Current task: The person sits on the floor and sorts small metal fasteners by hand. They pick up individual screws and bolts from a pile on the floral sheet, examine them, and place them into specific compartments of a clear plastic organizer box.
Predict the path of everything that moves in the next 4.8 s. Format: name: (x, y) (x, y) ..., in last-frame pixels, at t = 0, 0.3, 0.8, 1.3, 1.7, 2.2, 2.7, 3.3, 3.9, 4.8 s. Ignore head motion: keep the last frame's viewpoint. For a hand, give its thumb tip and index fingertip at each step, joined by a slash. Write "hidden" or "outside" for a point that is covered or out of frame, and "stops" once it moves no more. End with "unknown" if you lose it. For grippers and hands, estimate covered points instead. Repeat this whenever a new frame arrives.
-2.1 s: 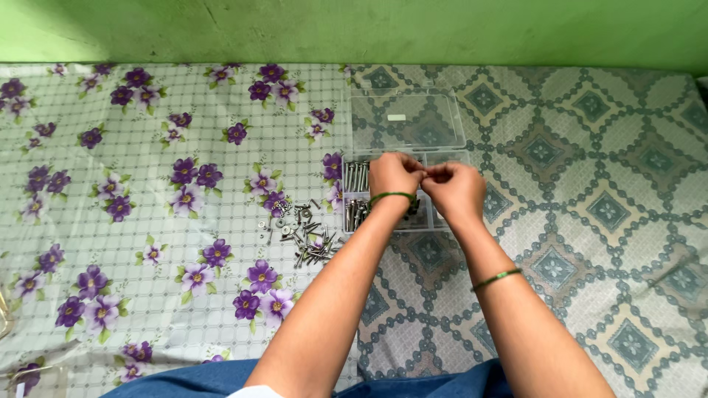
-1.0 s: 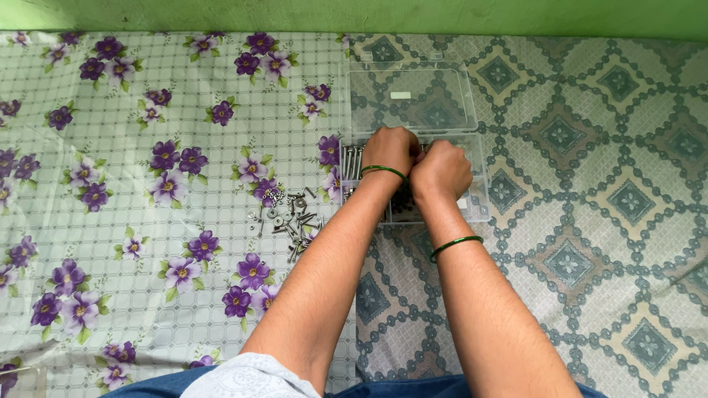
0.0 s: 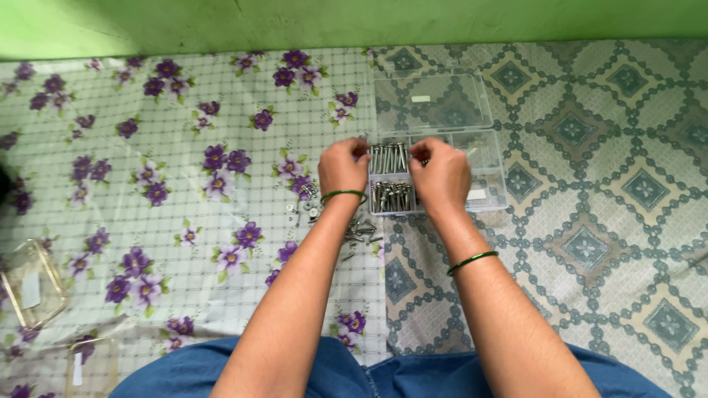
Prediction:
small silver screw: hidden hidden hidden hidden (356, 198) (402, 189) (428, 174) (430, 171) stops
left hand: (369, 156)/(365, 146) (338, 197)/(338, 187) (342, 219)/(343, 208) (339, 214)/(340, 214) (355, 196)/(349, 195) (400, 192)/(396, 186) (426, 181)/(424, 174) (430, 176)/(427, 173) stops
right hand: (412, 158)/(414, 149) (360, 194)/(359, 183) (361, 218)/(357, 218) (353, 219)/(355, 217) (358, 205)/(360, 194) (404, 198)/(406, 180) (433, 181)/(432, 166) stops

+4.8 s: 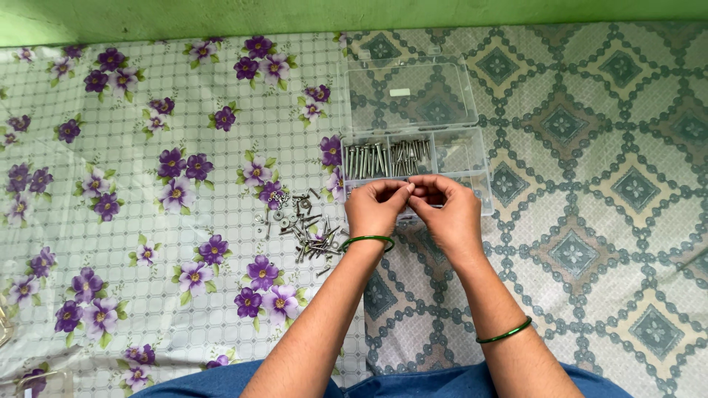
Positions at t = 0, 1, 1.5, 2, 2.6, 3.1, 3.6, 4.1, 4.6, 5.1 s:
left hand: (408, 187)/(406, 187) (412, 193)/(406, 190) (411, 193)/(406, 192) (409, 190)/(407, 190) (411, 172)/(410, 166) (394, 146)/(398, 152) (393, 148)/(395, 153) (388, 159)/(393, 158) (332, 222)/(329, 218) (345, 250)/(344, 242)
right hand: (410, 197)/(412, 180) (412, 199)/(411, 181) (410, 201)/(412, 182) (414, 197)/(412, 184) (436, 174)/(437, 161) (433, 149)/(434, 151) (434, 139)/(435, 153) (425, 152)/(422, 153) (363, 222)/(363, 214) (359, 256)/(359, 246)

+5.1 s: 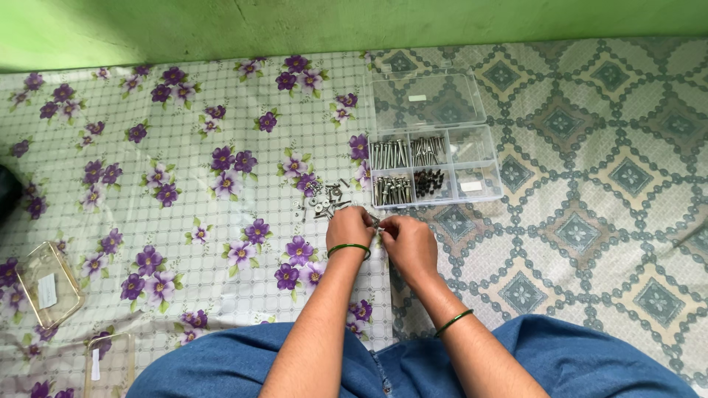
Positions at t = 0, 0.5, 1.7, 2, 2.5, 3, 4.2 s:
small silver screw: hidden (379, 227) (404, 187) (408, 181) (408, 180) (409, 180) (411, 174)
left hand: (369, 230)/(368, 224) (368, 230)/(367, 226) (402, 194)/(401, 191) (403, 188)/(402, 184) (405, 184)/(405, 177) (406, 184)/(403, 179) (408, 177)/(406, 172)
right hand: (384, 232)/(383, 224) (385, 231)/(384, 224) (407, 189)/(406, 180) (410, 182)/(410, 174) (412, 182)/(411, 175) (415, 184)/(410, 174) (417, 175)/(413, 173)

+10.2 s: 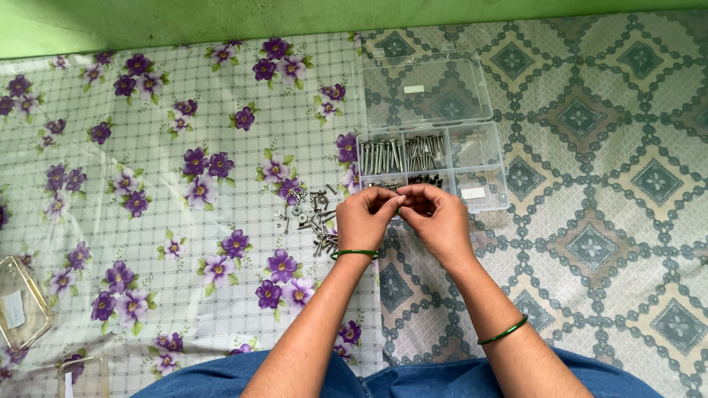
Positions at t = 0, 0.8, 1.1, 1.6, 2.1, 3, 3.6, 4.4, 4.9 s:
small silver screw: (400, 197) (409, 191) (430, 155) hidden hidden hidden hidden hidden hidden
left hand: (400, 199)/(395, 197) (407, 193)/(401, 190) (430, 157)/(425, 155) (412, 147)/(414, 152) (414, 147)/(416, 152) (417, 145)/(419, 150) (376, 158)/(373, 147) (308, 228)/(312, 226) (315, 228)/(319, 232)
right hand: (401, 209)/(400, 193) (411, 199)/(410, 186) (433, 161)/(433, 153) (445, 148)/(442, 149) (446, 140)/(446, 142) (444, 143)/(443, 146) (413, 159)/(408, 152) (337, 236)/(336, 226) (326, 228)/(333, 223)

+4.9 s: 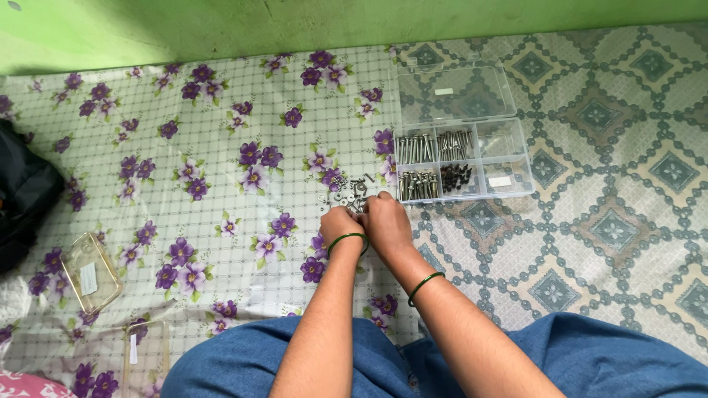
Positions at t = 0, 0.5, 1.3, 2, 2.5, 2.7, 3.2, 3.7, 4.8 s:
small silver screw: hidden hidden hidden (433, 197) (453, 174) (456, 169) (456, 168) (459, 168) (463, 164)
left hand: (350, 219)/(353, 222) (349, 214)/(355, 216) (364, 210)/(364, 208) (433, 205)/(429, 202) (452, 181)/(448, 177) (454, 175)/(449, 172) (452, 174)/(450, 170) (453, 172)/(453, 167) (461, 165)/(458, 163)
right hand: (363, 217)/(370, 212) (374, 213)/(374, 211) (389, 214)/(386, 206) (439, 197)/(437, 188) (458, 173)/(455, 166) (461, 167)/(458, 159) (458, 172)/(456, 159) (460, 171)/(457, 163) (462, 173)/(462, 160)

